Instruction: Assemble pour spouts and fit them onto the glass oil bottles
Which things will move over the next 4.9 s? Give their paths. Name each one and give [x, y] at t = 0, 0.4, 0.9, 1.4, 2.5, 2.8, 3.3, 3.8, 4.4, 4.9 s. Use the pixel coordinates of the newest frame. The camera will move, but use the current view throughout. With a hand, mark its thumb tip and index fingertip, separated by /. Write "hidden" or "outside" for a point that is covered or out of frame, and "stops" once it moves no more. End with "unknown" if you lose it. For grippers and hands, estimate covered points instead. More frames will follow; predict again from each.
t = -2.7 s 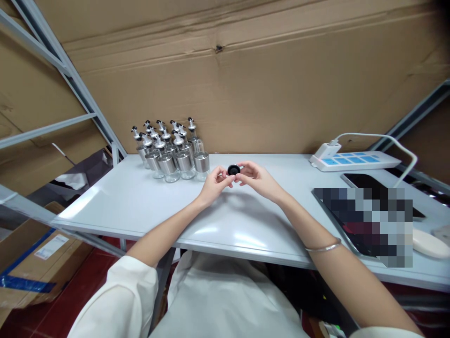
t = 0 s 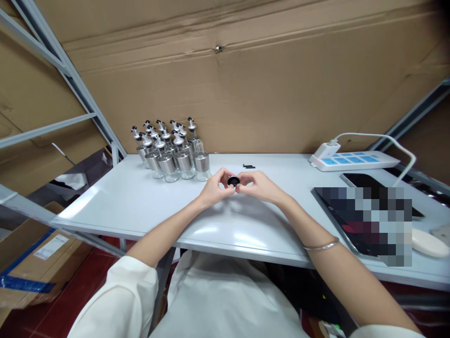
steel pour spout with black stopper: [233, 180] [233, 178] [237, 179] [238, 180] [240, 184] stops
small black spout lever: [252, 168] [252, 168] hidden hidden [252, 175] [251, 184] [245, 175] [245, 175] [244, 174] [243, 171]
left hand: [233, 188]/[232, 180] [232, 188]/[232, 179] [236, 190]/[237, 174] [243, 192]/[236, 179] [240, 196]/[241, 187] [240, 196]/[245, 187] [237, 193]/[246, 188] [238, 193]/[246, 190] [238, 192]/[246, 188] [238, 190]/[246, 186]
right hand: [239, 188]/[238, 191] [238, 188]/[234, 183] [236, 183]/[235, 181] [240, 184]/[238, 181] [256, 177]/[250, 177] [257, 185]/[251, 185] [248, 174]/[251, 175] [244, 175]/[251, 173] stops

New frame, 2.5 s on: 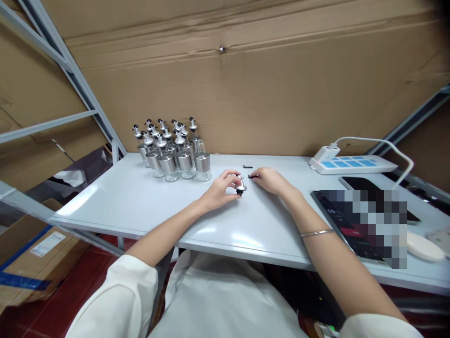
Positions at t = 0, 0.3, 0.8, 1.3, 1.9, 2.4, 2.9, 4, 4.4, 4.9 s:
small black spout lever: [252, 177] [250, 186] [245, 176] [245, 176] [244, 175] [244, 172] [243, 172] stops
right hand: [256, 179]/[250, 178] [256, 186]/[250, 186] [248, 175]/[251, 176] [244, 175]/[252, 174] [244, 177]/[252, 177] [244, 174]/[252, 175] [244, 173]/[251, 175] [248, 171]/[250, 177] [246, 168]/[238, 172] [246, 167]/[235, 176]

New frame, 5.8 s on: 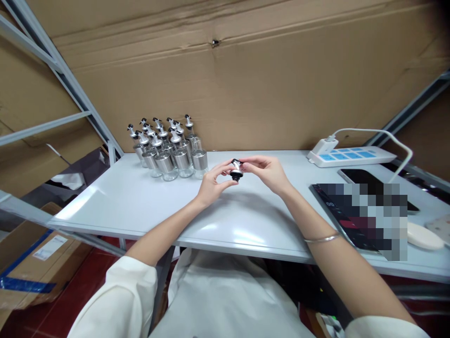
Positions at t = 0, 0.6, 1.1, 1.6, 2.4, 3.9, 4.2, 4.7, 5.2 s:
steel pour spout with black stopper: [236, 170] [233, 170] [233, 171] [234, 172] [243, 161] [243, 172] [243, 173] [242, 173] [238, 175]
small black spout lever: [236, 161] [232, 161] [233, 163] [234, 161] [245, 151] [250, 156] [250, 157] [245, 158] [233, 163]
glass oil bottle with steel sleeve: [200, 161] [200, 161] [200, 161] [200, 161] [206, 165] [236, 207] [237, 208] stops
left hand: [237, 181]/[236, 171] [236, 181]/[235, 171] [236, 182]/[234, 171] [236, 183]/[236, 165] [213, 163]/[205, 152] [235, 195]/[252, 201] [235, 195]/[253, 202] [237, 197]/[255, 203] [236, 198]/[251, 201]
right hand: [242, 166]/[240, 162] [236, 177]/[235, 164] [235, 177]/[237, 168] [232, 176]/[233, 167] [240, 162]/[242, 157] [252, 173]/[239, 156] [251, 172]/[237, 153] [251, 170]/[232, 154] [244, 170]/[223, 160]

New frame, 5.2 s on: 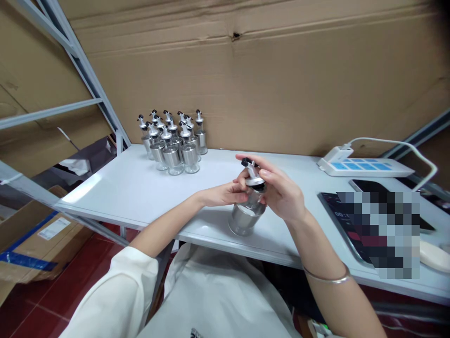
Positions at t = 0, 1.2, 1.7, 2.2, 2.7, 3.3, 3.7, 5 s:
steel pour spout with black stopper: [253, 175] [259, 181] [257, 181] [247, 172] [190, 157] [124, 135] [127, 129] [127, 129]
small black spout lever: [247, 162] [262, 172] [258, 172] [249, 163] [189, 153] [124, 132] hidden [124, 123]
small black spout lever: [251, 163] [251, 163] [251, 163] [251, 163] [251, 163] [251, 163] [249, 162] [243, 172]
glass oil bottle with steel sleeve: [247, 211] [247, 213] [247, 213] [241, 201] [194, 186] [136, 156] [137, 150] [137, 150]
glass oil bottle with steel sleeve: [173, 158] [173, 158] [173, 158] [173, 158] [173, 158] [173, 158] [173, 158] [207, 197]
left hand: [246, 198]/[259, 203] [248, 196]/[261, 204] [248, 196]/[258, 204] [240, 186]/[255, 187] [191, 175]/[202, 174] [133, 145]/[136, 149] [144, 138]/[135, 130] [210, 164]/[204, 162]
right hand: [259, 170]/[236, 158] [264, 185]/[253, 166] [262, 185]/[249, 165] [254, 174]/[239, 155] [205, 173]/[197, 153] [212, 170]/[211, 157] [256, 168]/[249, 163] [246, 180]/[248, 182]

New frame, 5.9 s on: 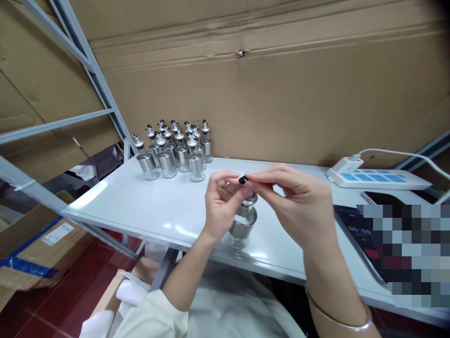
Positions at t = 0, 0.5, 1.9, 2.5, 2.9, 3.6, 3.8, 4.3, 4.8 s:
glass oil bottle with steel sleeve: [241, 224] [242, 223] [184, 181] [166, 164] stops
glass oil bottle with steel sleeve: [196, 164] [196, 164] [196, 164] [196, 164] [196, 164] [195, 161] [196, 165] [224, 188] [251, 208]
steel pour spout with black stopper: [192, 141] [192, 141] [192, 141] [192, 141] [192, 141] [192, 139] [192, 143] [225, 158] [266, 176]
left hand: [251, 188]/[236, 179] [250, 189]/[242, 183] [183, 167]/[175, 160] [179, 158]/[168, 152] [122, 149]/[148, 152] [115, 145]/[128, 146] [142, 139]/[139, 134] [226, 173]/[218, 153] [262, 224]/[261, 203]
right hand: [249, 182]/[245, 181] [255, 191]/[250, 185] [196, 192]/[204, 166] [203, 157]/[206, 152] [214, 145]/[208, 150] [185, 145]/[195, 134] [185, 143]/[188, 139] [211, 164]/[215, 166] [243, 181]/[250, 182]

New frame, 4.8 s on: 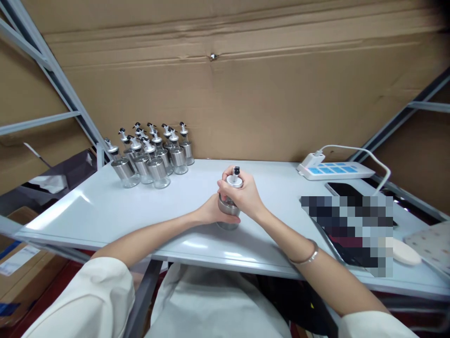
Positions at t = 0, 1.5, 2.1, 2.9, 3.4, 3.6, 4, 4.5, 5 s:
glass oil bottle with steel sleeve: [228, 209] [228, 216] [228, 214] [229, 213] [229, 212] [230, 210] [229, 194] [213, 174] [211, 171]
steel pour spout with black stopper: [235, 177] [240, 192] [248, 189] [252, 188] [252, 186] [254, 168] [259, 170] [233, 172] [230, 186]
left hand: [240, 223]/[239, 203] [231, 237]/[243, 215] [233, 236]/[243, 210] [233, 236]/[243, 212] [233, 238]/[245, 214] [235, 238]/[244, 215] [232, 213]/[234, 189] [217, 189]/[208, 171] [225, 203]/[228, 192]
right hand: [219, 183]/[226, 183] [221, 192]/[229, 191] [229, 193]/[240, 181] [244, 197]/[245, 181] [247, 194]/[243, 181] [260, 162]/[241, 174] [252, 168]/[244, 169] [227, 177]/[232, 169] [222, 194]/[234, 192]

